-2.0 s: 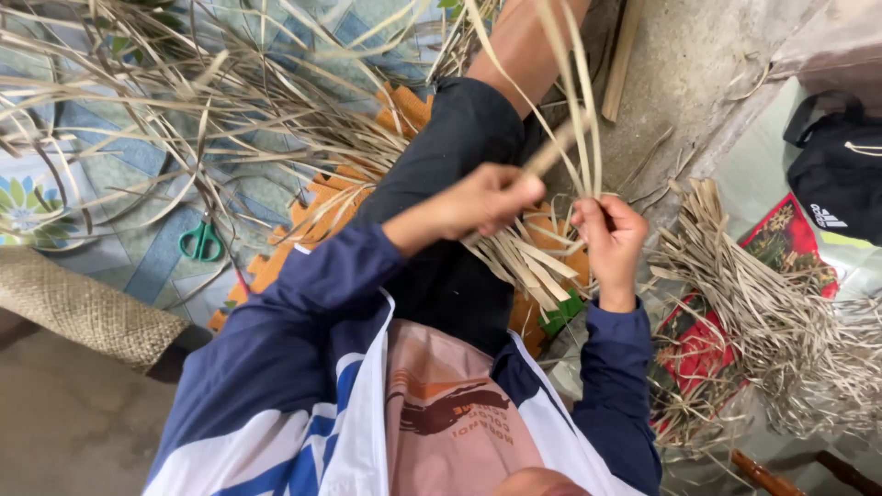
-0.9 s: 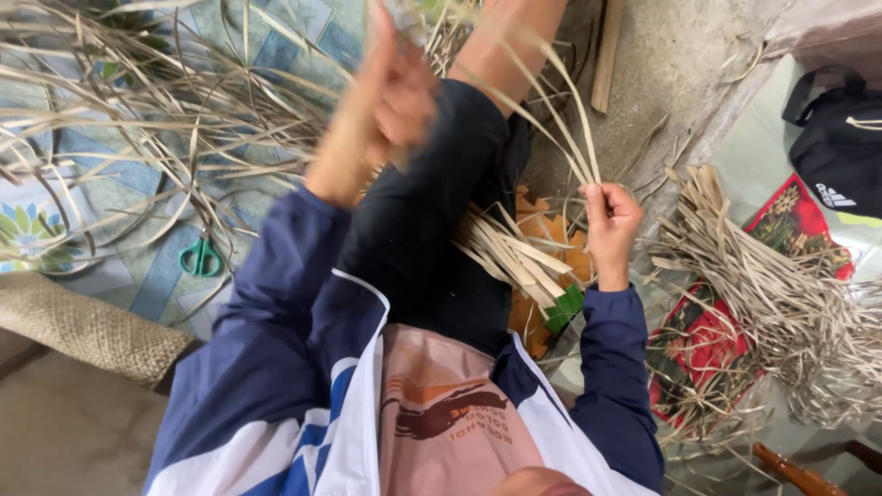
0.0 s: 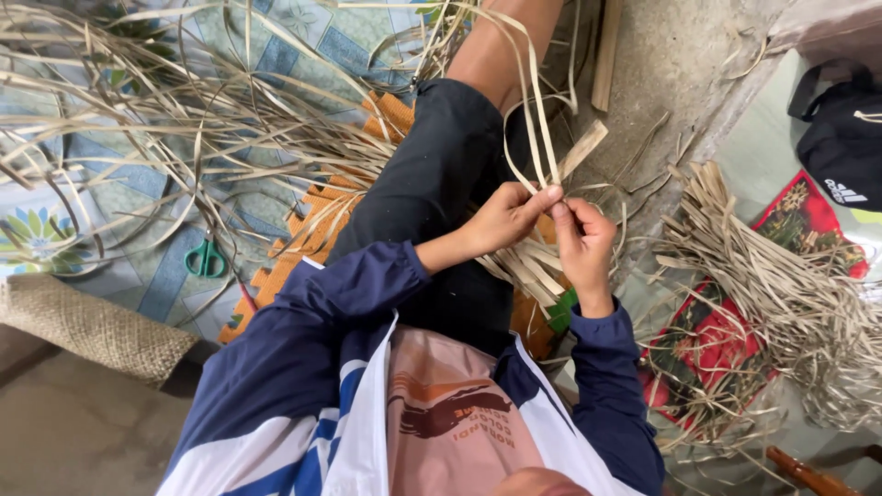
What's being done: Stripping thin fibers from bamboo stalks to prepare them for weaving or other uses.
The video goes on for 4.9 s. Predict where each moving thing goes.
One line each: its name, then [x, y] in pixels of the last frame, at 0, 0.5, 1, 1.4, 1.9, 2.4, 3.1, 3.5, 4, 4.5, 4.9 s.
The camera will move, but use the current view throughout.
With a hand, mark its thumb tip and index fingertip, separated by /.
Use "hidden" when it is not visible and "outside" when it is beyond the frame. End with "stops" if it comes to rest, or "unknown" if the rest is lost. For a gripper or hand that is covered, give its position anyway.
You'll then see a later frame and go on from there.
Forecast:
flat bamboo scraping stick: [575, 156] [567, 184] [486, 97] [515, 171] [462, 220] [533, 195] [494, 136] [479, 153] [498, 210] [520, 195] [512, 175]
small bunch of bamboo strips: [539, 138] [510, 171] [491, 188] [555, 155] [584, 163] [505, 177] [499, 199] [535, 162] [525, 170] [488, 181] [499, 215]
left hand: [562, 191]/[543, 221] [539, 201]/[493, 234] [458, 122]/[405, 174] [498, 176]/[475, 209] [454, 201]/[462, 232] [514, 218]/[497, 246] [486, 144]/[449, 184] [466, 175]/[460, 194] [491, 219]/[476, 248] [505, 209]/[477, 237] [498, 185]/[459, 225]
right hand: [557, 204]/[545, 213] [552, 224]/[544, 244] [576, 222]/[566, 238] [565, 197]/[549, 206] [583, 201]/[569, 196] [525, 224]/[513, 234] [537, 231]/[528, 237] [540, 206]/[531, 210] [535, 209]/[518, 212] [503, 226]/[498, 241] [522, 231]/[518, 235]

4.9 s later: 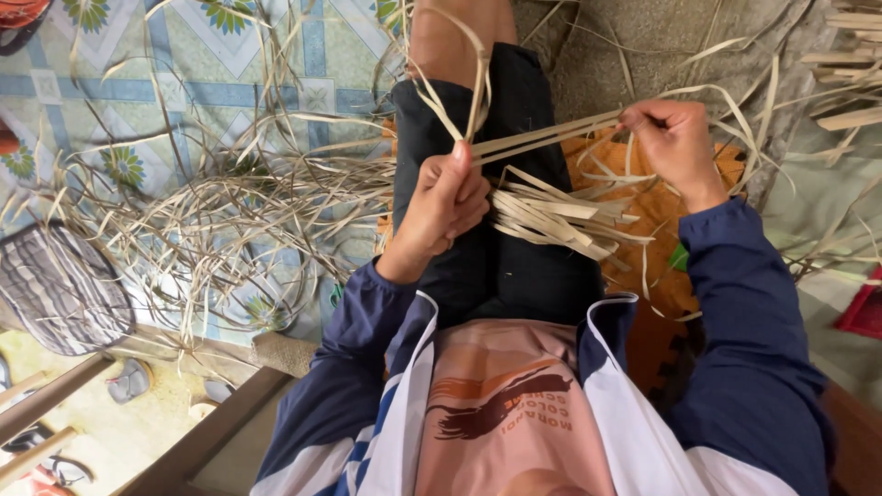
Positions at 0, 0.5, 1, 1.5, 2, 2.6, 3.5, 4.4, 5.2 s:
flat bamboo scraping stick: [474, 113] [342, 111] [436, 116] [509, 116] [519, 111] [364, 108] [483, 185] [560, 171] [483, 197]
small bunch of bamboo strips: [537, 138] [508, 119] [489, 108] [469, 135] [484, 144] [475, 147] [675, 88] [526, 198] [545, 197]
left hand: [456, 142]/[452, 201] [330, 150]/[358, 207] [427, 153]/[421, 194] [502, 155]/[495, 187] [507, 149]/[510, 194] [345, 141]/[364, 200] [464, 220]/[472, 244] [546, 213]/[547, 228] [475, 202]/[470, 240]
right hand: [624, 112]/[619, 122] [676, 74]/[665, 72] [571, 90]/[600, 32] [503, 160]/[504, 170] [515, 149]/[515, 165] [584, 115]/[588, 137] [685, 127]/[671, 117] [549, 218]/[547, 235] [597, 206]/[595, 222]

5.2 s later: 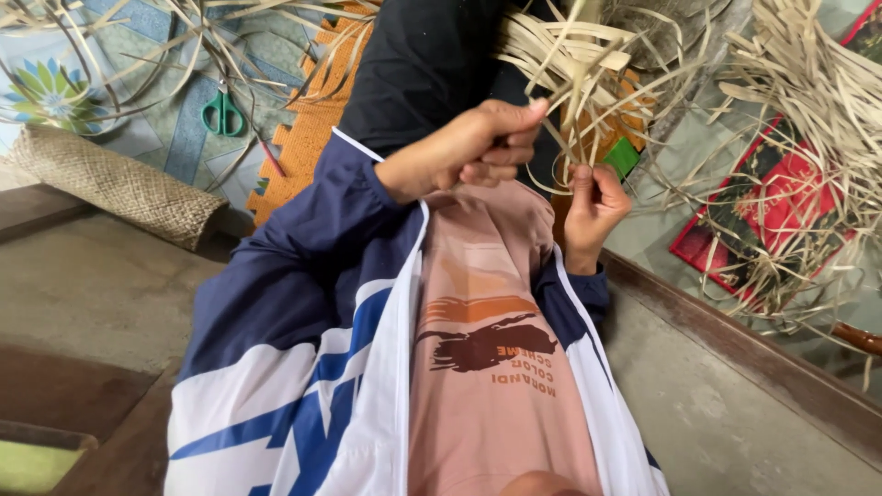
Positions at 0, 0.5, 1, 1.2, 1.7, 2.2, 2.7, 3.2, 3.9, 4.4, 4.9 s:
flat bamboo scraping stick: [554, 99] [563, 175] [567, 133] [567, 126] [585, 120] [585, 118] [425, 51] [537, 136] [568, 92] [580, 102] [467, 70]
small bunch of bamboo strips: [572, 131] [602, 131] [590, 129] [613, 130] [545, 123] [535, 128] [590, 120] [577, 98] [515, 104] [524, 115] [619, 118]
left hand: [542, 100]/[503, 139] [527, 198]/[499, 198] [546, 159]/[510, 169] [547, 154]/[512, 168] [558, 142]/[522, 162] [558, 147]/[526, 171] [407, 149]/[384, 174] [518, 165]/[481, 163] [544, 122]/[517, 147] [548, 133]/[516, 166] [430, 141]/[394, 176]
right hand: [581, 160]/[567, 174] [602, 150]/[596, 162] [581, 153]/[572, 145] [606, 155]/[598, 138] [555, 156]/[541, 162] [561, 145]/[550, 158] [588, 133]/[582, 132] [572, 133]/[560, 148] [547, 139]/[534, 138] [561, 131]/[558, 147] [616, 153]/[614, 159]

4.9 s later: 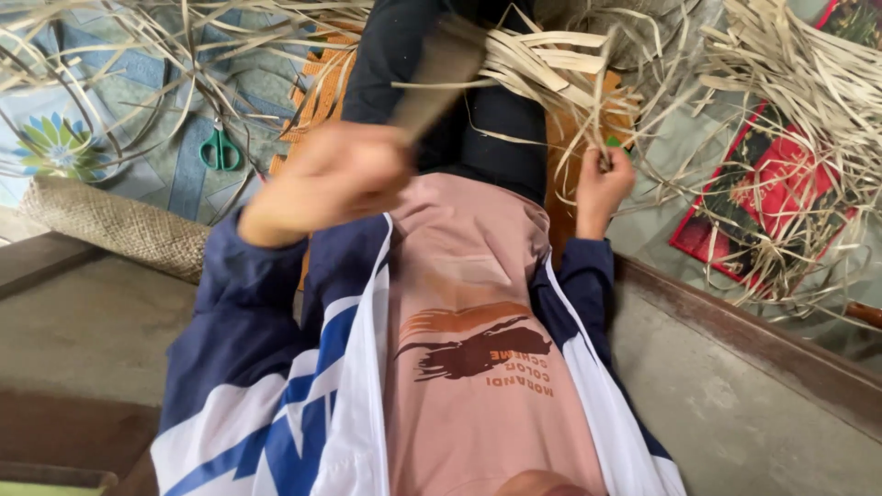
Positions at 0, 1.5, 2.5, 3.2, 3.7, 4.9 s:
flat bamboo scraping stick: [434, 83] [540, 149] hidden [523, 73] outside outside
small bunch of bamboo strips: [595, 117] [485, 101] outside [451, 64] [480, 69] [440, 32]
left hand: [404, 152]/[373, 188] [526, 206]/[542, 133] outside [495, 112]/[471, 164] outside outside
right hand: [596, 151]/[594, 157] [558, 179]/[490, 183] [638, 96]/[673, 95] [516, 146]/[511, 158] [586, 156]/[581, 154] [632, 168]/[640, 166]

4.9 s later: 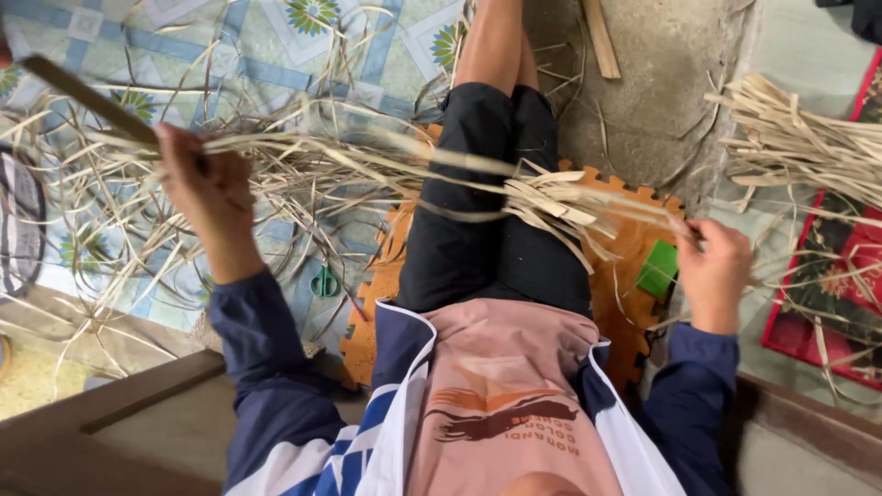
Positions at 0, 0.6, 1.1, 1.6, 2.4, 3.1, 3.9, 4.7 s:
flat bamboo scraping stick: [103, 107] [151, 148] hidden hidden [345, 160] [338, 157] [328, 154] [536, 210]
small bunch of bamboo strips: [455, 163] [473, 216] [536, 43] [380, 143] hidden hidden hidden hidden
left hand: [165, 128]/[198, 157] [173, 154]/[185, 166] [3, 162]/[26, 172] [338, 205]/[336, 202] [374, 174]/[375, 182] [409, 156]/[409, 167] [359, 171]/[365, 173] [554, 248]/[554, 244]
right hand: [677, 229]/[685, 225] [748, 259]/[729, 255] [647, 73]/[634, 75] [444, 153]/[442, 153] [501, 208]/[510, 154] [503, 198]/[526, 166] [544, 190]/[582, 163] [549, 259]/[546, 250]

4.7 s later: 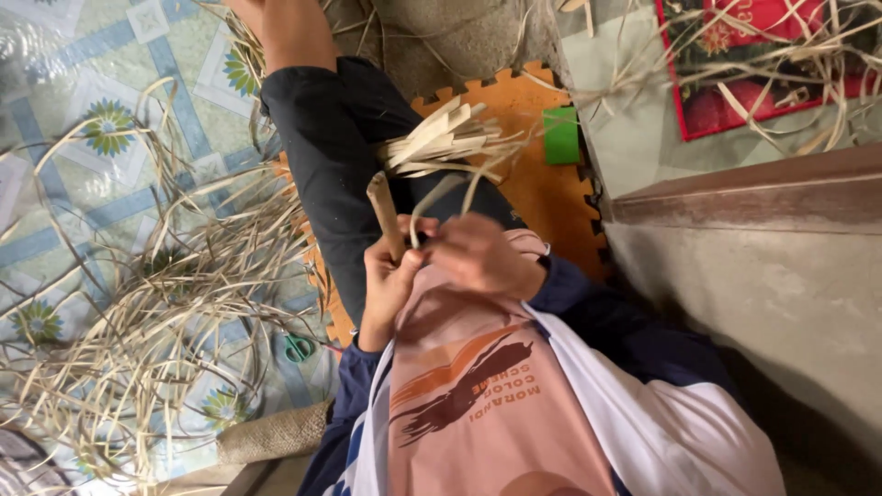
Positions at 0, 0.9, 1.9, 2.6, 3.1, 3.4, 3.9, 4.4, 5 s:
flat bamboo scraping stick: [387, 220] outside [409, 204] [545, 211] [587, 60] [606, 41] [590, 9] [471, 32] [20, 278]
long thin bamboo strips: [448, 190] [368, 263] [478, 190] [581, 116] [601, 100] [613, 103] [643, 68] [525, 79] [336, 102]
left hand: [425, 245]/[429, 235] outside [445, 215]/[436, 202] [515, 181]/[546, 126] [546, 89]/[536, 56] [615, 90]/[606, 66] [621, 48]/[618, 54] [521, 57]/[527, 78] outside
right hand: [439, 246]/[431, 240] [550, 169]/[555, 156] [434, 222]/[394, 172] [647, 85]/[702, 60] [556, 106]/[578, 60] [541, 134]/[553, 88] [517, 166]/[528, 115] [640, 32]/[588, 6] outside

